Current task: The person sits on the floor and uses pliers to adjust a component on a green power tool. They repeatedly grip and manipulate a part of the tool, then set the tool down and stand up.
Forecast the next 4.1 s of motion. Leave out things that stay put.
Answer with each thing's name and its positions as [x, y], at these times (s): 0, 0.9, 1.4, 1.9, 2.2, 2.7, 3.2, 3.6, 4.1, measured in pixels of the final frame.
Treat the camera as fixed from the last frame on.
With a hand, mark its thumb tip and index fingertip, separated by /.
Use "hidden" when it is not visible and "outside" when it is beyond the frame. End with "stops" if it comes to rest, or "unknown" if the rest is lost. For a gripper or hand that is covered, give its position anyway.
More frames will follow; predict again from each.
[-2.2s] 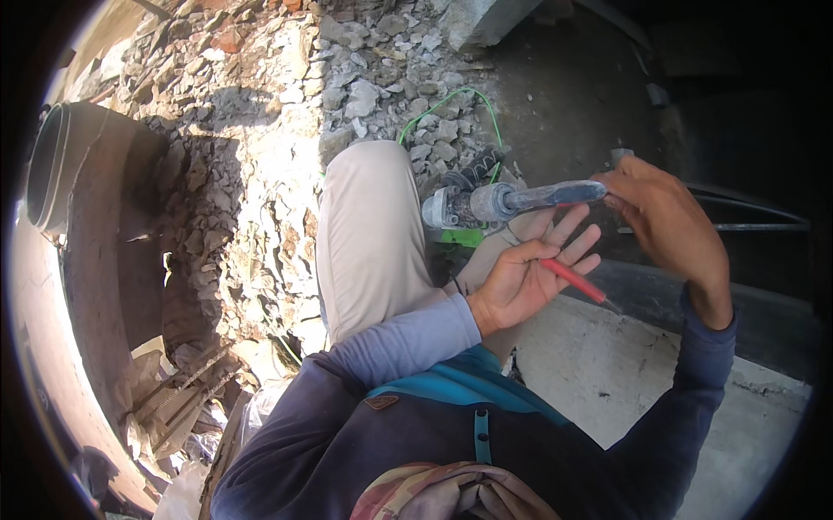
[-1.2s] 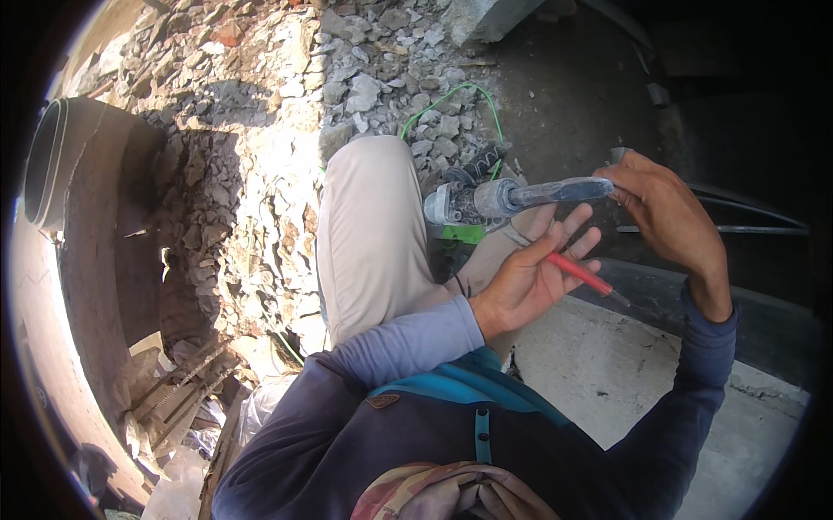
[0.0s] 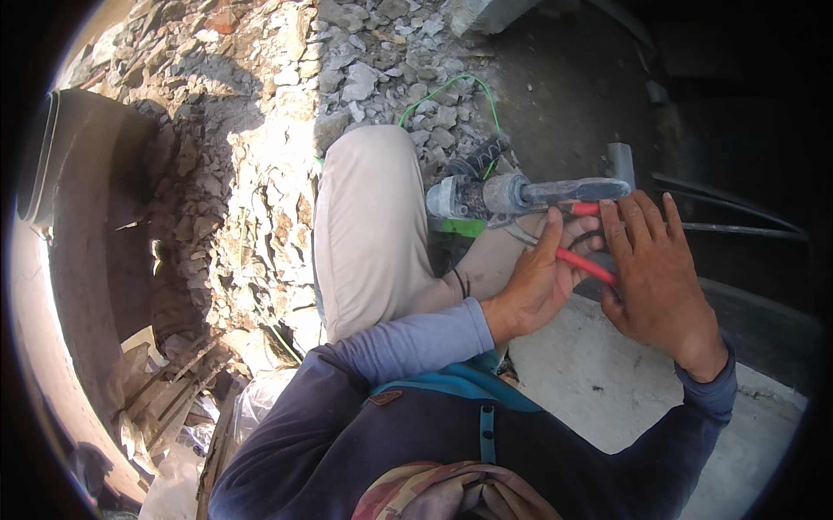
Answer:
red-handled pliers: [554, 230] [559, 264] [560, 240] [557, 233] [557, 234] [565, 234] [576, 270] [557, 288] [589, 248]
green and grey demolition hammer with chisel: [469, 199] [469, 199] [469, 199] [469, 199] [469, 199] [483, 193] [517, 202] [507, 203] [507, 201]
left hand: [549, 209]/[582, 207] [554, 239]/[585, 255] [560, 221]/[594, 222] [562, 211]/[598, 213] [482, 277]/[487, 222] [463, 221]/[465, 167] [487, 225]/[495, 176] [478, 227]/[489, 176] [482, 227]/[485, 169]
right hand: [609, 275]/[613, 202] [584, 317]/[603, 254] [617, 223]/[619, 214] [614, 263]/[610, 199] [628, 264]/[613, 206] [626, 265]/[614, 204] [608, 329]/[616, 280] [583, 345]/[570, 285] [651, 285]/[599, 244]

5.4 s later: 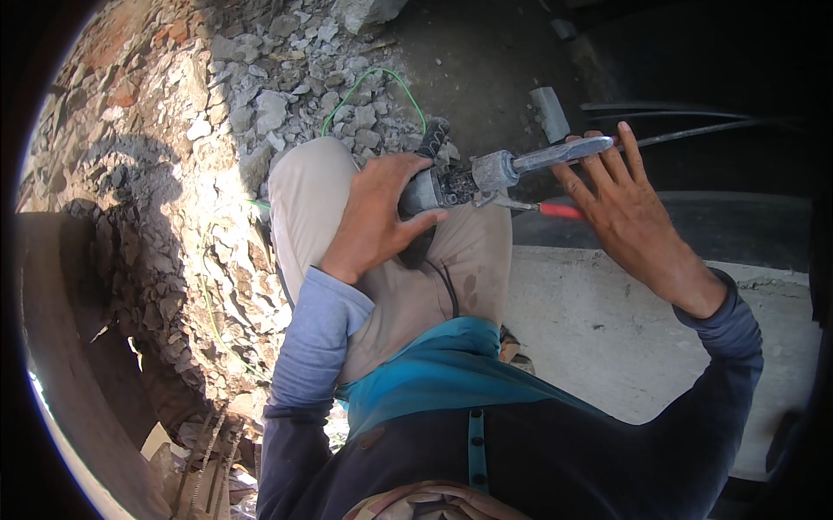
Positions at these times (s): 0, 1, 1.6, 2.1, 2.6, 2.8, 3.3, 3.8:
red-handled pliers: [541, 190] [544, 231] [547, 192] [543, 185] [537, 177] [536, 175] [537, 173] [537, 188]
left hand: [436, 212]/[427, 162] [451, 235]/[442, 196] [518, 180]/[539, 167] [513, 173]/[539, 160] [510, 172]/[528, 155] [512, 171]/[524, 148] [514, 166]/[532, 150] [516, 180]/[528, 160]
right hand: [597, 193]/[564, 158] [601, 252]/[565, 215] [607, 212]/[560, 183] [598, 197]/[548, 173] [602, 174]/[575, 117] [601, 173]/[569, 117] [591, 179]/[569, 121] [592, 206]/[581, 151]

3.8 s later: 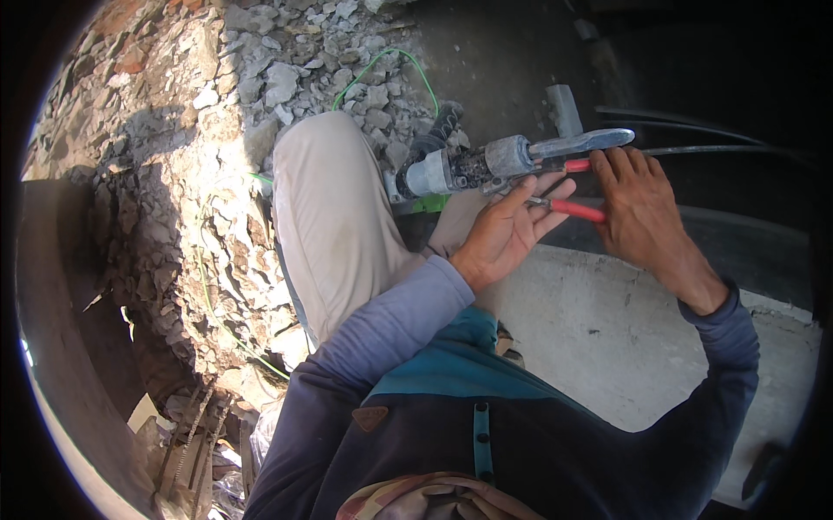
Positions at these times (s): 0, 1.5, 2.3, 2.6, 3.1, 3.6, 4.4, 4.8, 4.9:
left hand: [531, 176]/[545, 157] [531, 177]/[547, 162] [536, 172]/[556, 159] [535, 171]/[556, 156] [536, 179]/[550, 150] [536, 174]/[554, 151] [545, 162]/[566, 144] [557, 178]/[560, 153] [555, 183]/[554, 157]
right hand: [604, 212]/[600, 155] [602, 210]/[598, 151] [610, 196]/[580, 148] [611, 194]/[579, 145] [606, 198]/[572, 148] [609, 191]/[590, 135] [610, 201]/[595, 144] [607, 209]/[591, 149] [604, 215]/[589, 153]

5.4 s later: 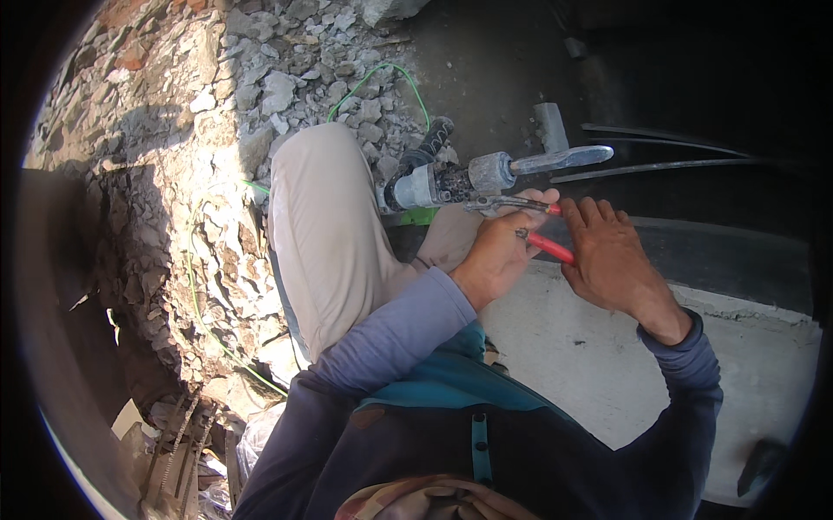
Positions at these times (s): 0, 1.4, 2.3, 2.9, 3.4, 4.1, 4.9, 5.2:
red-handled pliers: [534, 222] [543, 189] [533, 195] [531, 213] [543, 200] [540, 190] [541, 200] [536, 191]
left hand: [537, 214]/[537, 186] [540, 174]/[544, 156] [526, 168]/[532, 163] [530, 191]/[534, 182] [536, 176]/[542, 153] [535, 167]/[546, 152] [541, 186]/[544, 168] [531, 175]/[530, 156]
right hand: [570, 258]/[573, 200] [573, 188]/[576, 153] [579, 209]/[575, 172] [569, 247]/[572, 201] [584, 212]/[573, 158] [579, 196]/[578, 155] [571, 223]/[564, 173] [562, 179]/[556, 161]

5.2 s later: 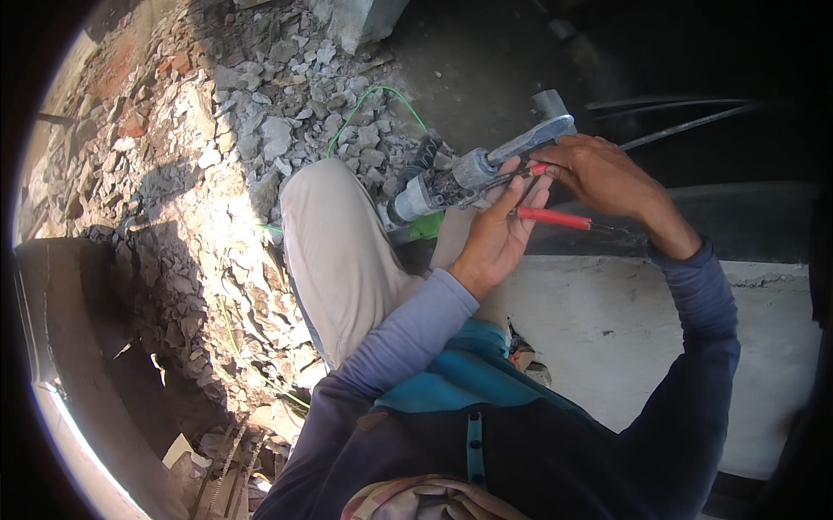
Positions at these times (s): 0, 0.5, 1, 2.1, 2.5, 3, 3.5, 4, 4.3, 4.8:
red-handled pliers: [526, 192] [516, 177] [503, 180] [526, 188] [527, 186] [530, 181] [530, 181] [535, 177] stops
left hand: [516, 178]/[516, 157] [492, 162]/[505, 156] [479, 165]/[501, 153] [550, 209]/[564, 173] [549, 210]/[563, 173] [550, 205]/[565, 168] [546, 184]/[556, 127] [550, 182]/[548, 134] [553, 181]/[549, 138] [559, 177]/[541, 135]
right hand: [548, 175]/[541, 158] [565, 119]/[554, 101] [639, 204]/[594, 120] [585, 143]/[571, 125] [582, 142]/[569, 127] [585, 139]/[573, 126] [584, 138]/[573, 128] [638, 171]/[592, 122] [611, 147]/[585, 119] [627, 145]/[588, 108]

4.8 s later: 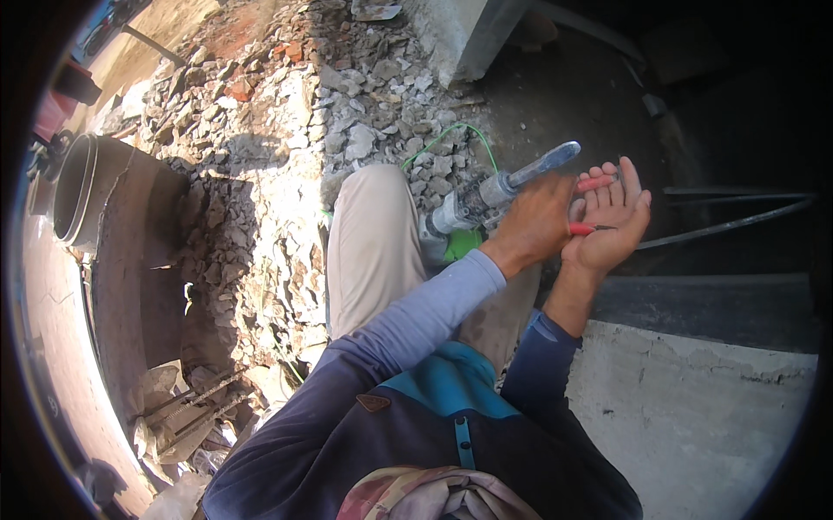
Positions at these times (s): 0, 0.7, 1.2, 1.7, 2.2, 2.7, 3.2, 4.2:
red-handled pliers: [556, 212] [558, 220] [560, 228] [559, 235] [559, 239] [555, 236] [559, 226] [559, 210]
left hand: [585, 224]/[575, 180] [578, 219]/[578, 192] [578, 235]/[583, 205] [575, 246]/[581, 217] [575, 260]/[584, 223] [568, 248]/[579, 225] [566, 241]/[585, 192] [575, 216]/[578, 174]
right hand: [650, 194]/[622, 158] [633, 201]/[613, 174] [642, 214]/[614, 191] [646, 227]/[615, 204] [650, 233]/[618, 214] [646, 235]/[617, 218] [621, 196]/[624, 188] [652, 190]/[622, 162]

